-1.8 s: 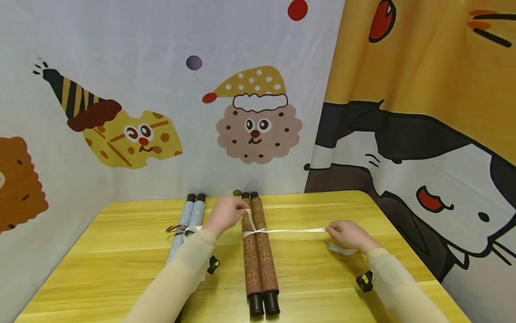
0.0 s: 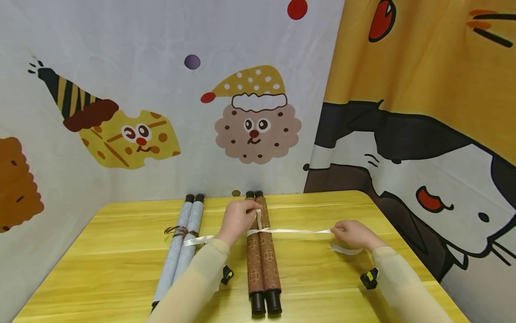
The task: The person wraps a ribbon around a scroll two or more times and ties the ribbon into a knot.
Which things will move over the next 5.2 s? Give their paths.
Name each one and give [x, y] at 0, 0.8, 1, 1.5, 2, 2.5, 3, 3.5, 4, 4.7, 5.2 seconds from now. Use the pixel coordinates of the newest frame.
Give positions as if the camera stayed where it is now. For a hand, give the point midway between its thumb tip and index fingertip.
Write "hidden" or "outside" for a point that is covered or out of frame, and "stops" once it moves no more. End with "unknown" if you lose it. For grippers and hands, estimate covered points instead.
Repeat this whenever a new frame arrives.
white ribbon: [264, 231] [266, 230] [262, 229] [256, 232] [261, 232] [255, 228] stops
left hand: [259, 210] [269, 245] [269, 247] [268, 245] [263, 235] [253, 223] [251, 218] [253, 219] [254, 221] [238, 216] [233, 219]
right hand: [337, 235] [285, 179] [244, 181] [240, 186] [259, 189] [275, 197] [270, 210] [259, 220] [258, 223] [274, 209] [279, 207]

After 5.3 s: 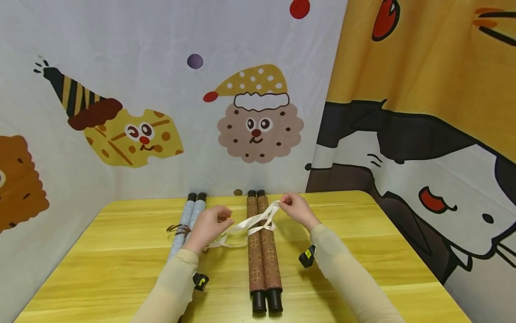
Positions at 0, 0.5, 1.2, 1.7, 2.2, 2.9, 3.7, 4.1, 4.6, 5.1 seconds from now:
white ribbon: [258, 223] [260, 223] [260, 224] [264, 222] [264, 223] [264, 223] [272, 226] [268, 225] stops
left hand: [234, 219] [231, 220] [235, 228] [227, 213] [227, 186] [247, 198] [275, 215] [266, 210] [263, 207] [262, 207]
right hand: [282, 205] [287, 203] [286, 203] [285, 204] [285, 205] [284, 203] [284, 202] [281, 201] [270, 202] [264, 206]

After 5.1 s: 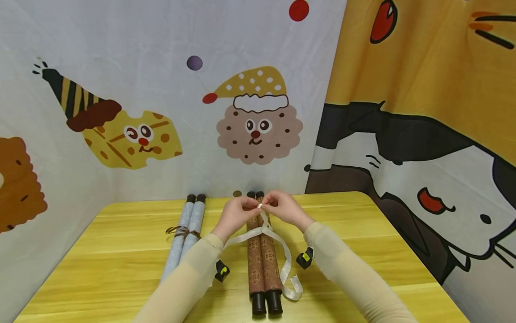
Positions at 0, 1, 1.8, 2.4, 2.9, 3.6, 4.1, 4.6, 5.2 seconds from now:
white ribbon: [265, 229] [260, 233] [257, 236] stops
left hand: [261, 209] [237, 221] [229, 242] [229, 242] [229, 242] [229, 242] [228, 241] [230, 243] [247, 228]
right hand: [263, 207] [276, 211] [274, 221] [260, 231] [263, 224] [269, 218] [268, 224] [267, 237] [267, 237]

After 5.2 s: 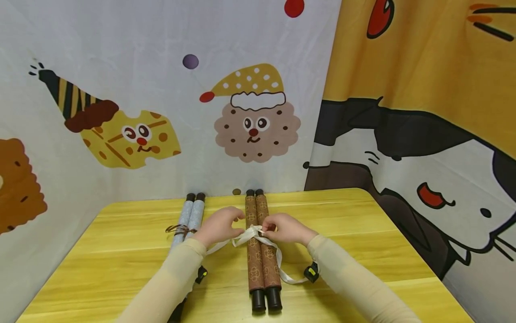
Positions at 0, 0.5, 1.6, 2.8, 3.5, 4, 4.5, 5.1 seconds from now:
left hand: [246, 226] [258, 228] [256, 248] [256, 248] [257, 246] [246, 233] [249, 245] [245, 244]

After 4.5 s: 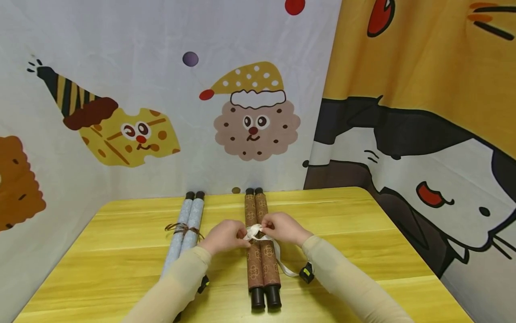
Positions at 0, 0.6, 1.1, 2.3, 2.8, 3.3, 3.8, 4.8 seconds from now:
left hand: [248, 243] [245, 242] [239, 238] [233, 234] stops
right hand: [265, 231] [271, 225] [283, 221] [300, 223] [299, 226] [285, 216] [278, 228] [289, 225]

